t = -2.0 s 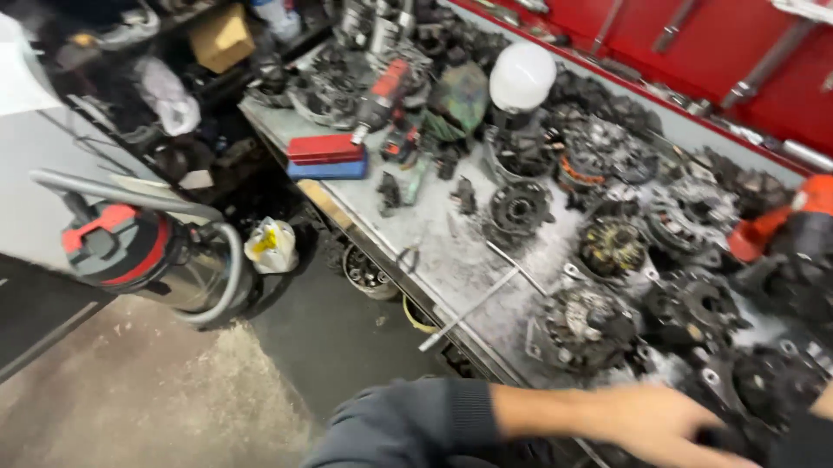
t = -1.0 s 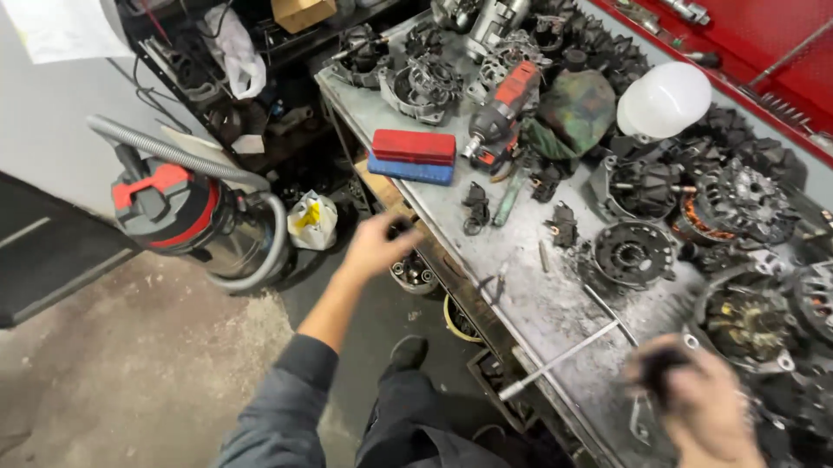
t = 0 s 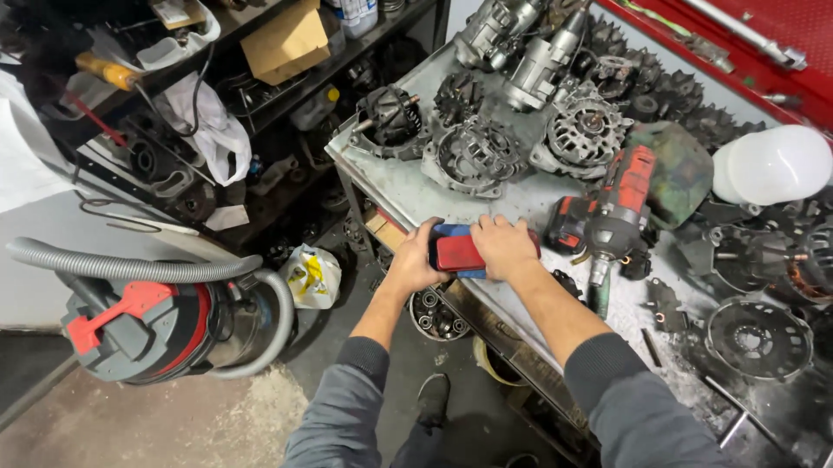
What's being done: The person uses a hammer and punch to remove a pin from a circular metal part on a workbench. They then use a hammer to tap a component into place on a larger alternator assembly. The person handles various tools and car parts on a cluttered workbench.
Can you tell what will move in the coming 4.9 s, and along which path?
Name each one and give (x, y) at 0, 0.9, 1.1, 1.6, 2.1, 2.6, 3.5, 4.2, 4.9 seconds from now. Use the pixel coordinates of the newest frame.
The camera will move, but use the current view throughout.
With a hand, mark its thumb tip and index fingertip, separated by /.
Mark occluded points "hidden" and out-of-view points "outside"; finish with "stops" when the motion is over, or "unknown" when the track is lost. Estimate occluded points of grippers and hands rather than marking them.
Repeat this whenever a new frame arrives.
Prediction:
red metal tool case: (479, 251) (483, 230) (480, 231) (487, 238) (488, 238) (481, 236) stops
blue plastic case: (456, 254) (491, 268) stops
steel punch (manual impact driver): hidden (482, 249) (482, 249) (482, 249) (483, 252) (487, 242) (654, 411) outside outside
left hand: (449, 278)/(442, 219) (454, 256)/(449, 232) (455, 261)/(449, 240) (453, 265)/(451, 242) (448, 253)/(450, 238) (465, 258)/(459, 235) (699, 408)/(675, 418) outside outside
right hand: (497, 268)/(483, 230) (486, 212)/(489, 205) (490, 209)/(494, 203) (534, 266)/(541, 263) (523, 265)/(532, 256) (518, 242)/(528, 235) outside outside outside

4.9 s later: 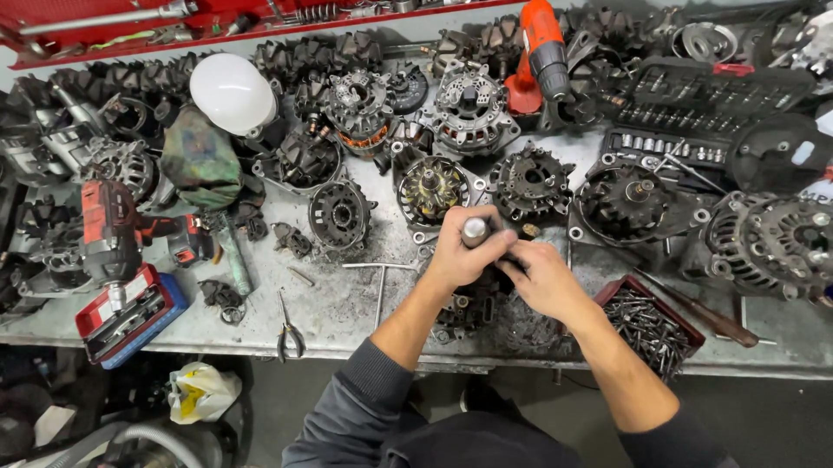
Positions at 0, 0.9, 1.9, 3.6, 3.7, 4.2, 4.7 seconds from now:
steel punch (manual impact driver): (476, 231) (493, 233) (488, 232) (508, 220) (505, 225) (522, 232) (512, 224)
hammer with dark handle: hidden hidden hidden (612, 223) (621, 205) (619, 195) (664, 154)
left hand: (514, 231)/(498, 246) (526, 243)/(513, 234) (516, 250)/(506, 254) (529, 234)/(521, 240) (529, 232)/(524, 239) (541, 239)/(538, 239) (530, 236)/(521, 247)
right hand: (504, 263)/(495, 257) (521, 226)/(505, 206) (552, 229)/(555, 233) (631, 269)/(672, 318) (640, 256)/(682, 296) (642, 254)/(686, 292) (659, 236)/(675, 259)

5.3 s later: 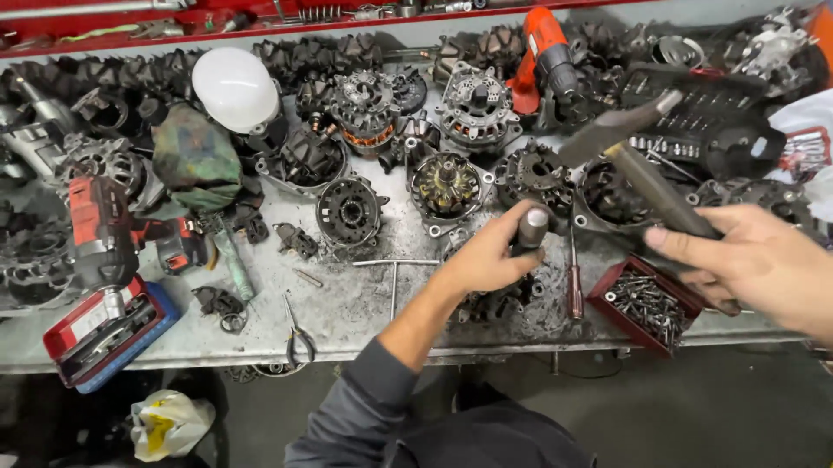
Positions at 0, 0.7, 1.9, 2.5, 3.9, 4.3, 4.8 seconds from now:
steel punch (manual impact driver): (532, 227) (543, 234) (472, 300) (470, 285) hidden hidden hidden
hammer with dark handle: (648, 182) (660, 212) (457, 266) (462, 270) (496, 270) (499, 267) (502, 260)
left hand: (539, 259)/(551, 226) (561, 275)/(537, 228) (489, 313)/(504, 281) (495, 310)/(499, 268) (527, 300)/(540, 272) (535, 297)/(539, 263) (556, 289)/(558, 237)
right hand: (659, 242)/(673, 264) (653, 262)/(652, 271) (518, 278)/(510, 254) (510, 291)/(502, 267) (548, 296)/(539, 260) (553, 291)/(546, 255) (554, 280)/(535, 249)

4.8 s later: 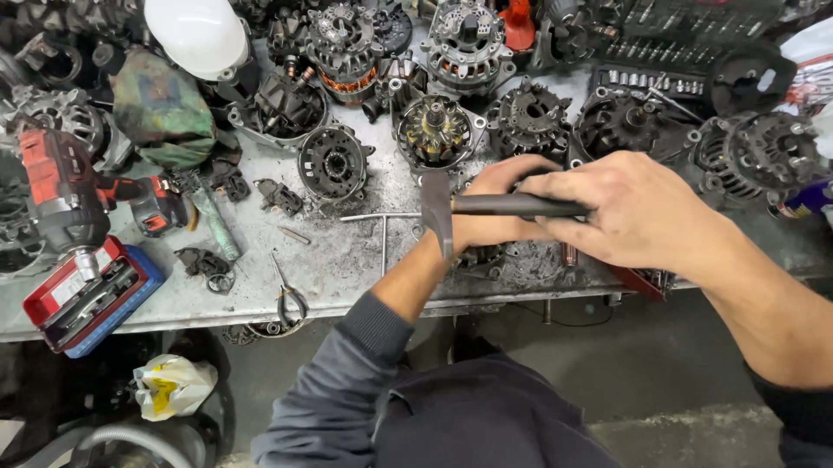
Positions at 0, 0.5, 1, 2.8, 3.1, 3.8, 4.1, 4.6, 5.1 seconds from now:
steel punch (manual impact driver): hidden (545, 205) (542, 201) (509, 225) (497, 222) (504, 233) (498, 233) (488, 232) (478, 231)
hammer with dark handle: (495, 205) (639, 145) (775, 121) (599, 256) (817, 61) (607, 217) (479, 203) (453, 250) (527, 172)
left hand: (550, 236)/(554, 180) (572, 218)/(552, 228) (564, 211)/(545, 221) (537, 235)/(535, 234) (525, 232)/(509, 241) (530, 239)/(512, 247) (521, 242)/(533, 222) (528, 245)/(516, 235) (517, 242)/(499, 249)
right hand: (550, 226)/(531, 193) (652, 212)/(672, 243) (741, 202)/(744, 185) (633, 282)/(643, 303) (753, 247)/(737, 240) (629, 268)/(643, 297) (515, 234)/(518, 212) (518, 250)/(505, 222) (501, 197)/(499, 177)

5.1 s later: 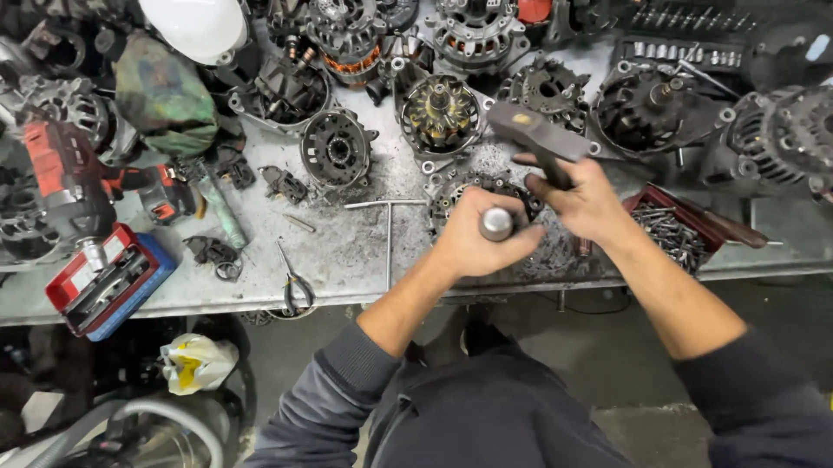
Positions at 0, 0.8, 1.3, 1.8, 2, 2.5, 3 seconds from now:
steel punch (manual impact driver): (496, 224) (477, 209) (499, 238) (513, 249) (521, 246) (496, 215) (475, 219)
hammer with dark handle: (549, 159) (523, 175) (526, 178) (522, 179) (523, 172) (527, 175) (525, 197)
left hand: (538, 235)/(518, 243) (528, 231)/(490, 211) (535, 229)/(517, 244) (542, 235)/(521, 250) (538, 267)/(536, 249) (529, 227)/(518, 236) (510, 216)/(496, 222)
right hand: (521, 185)/(518, 164) (505, 198)/(503, 181) (512, 204)/(511, 187) (508, 206)/(513, 201) (509, 203)/(514, 200) (509, 205)/(517, 212) (508, 215)/(520, 230)

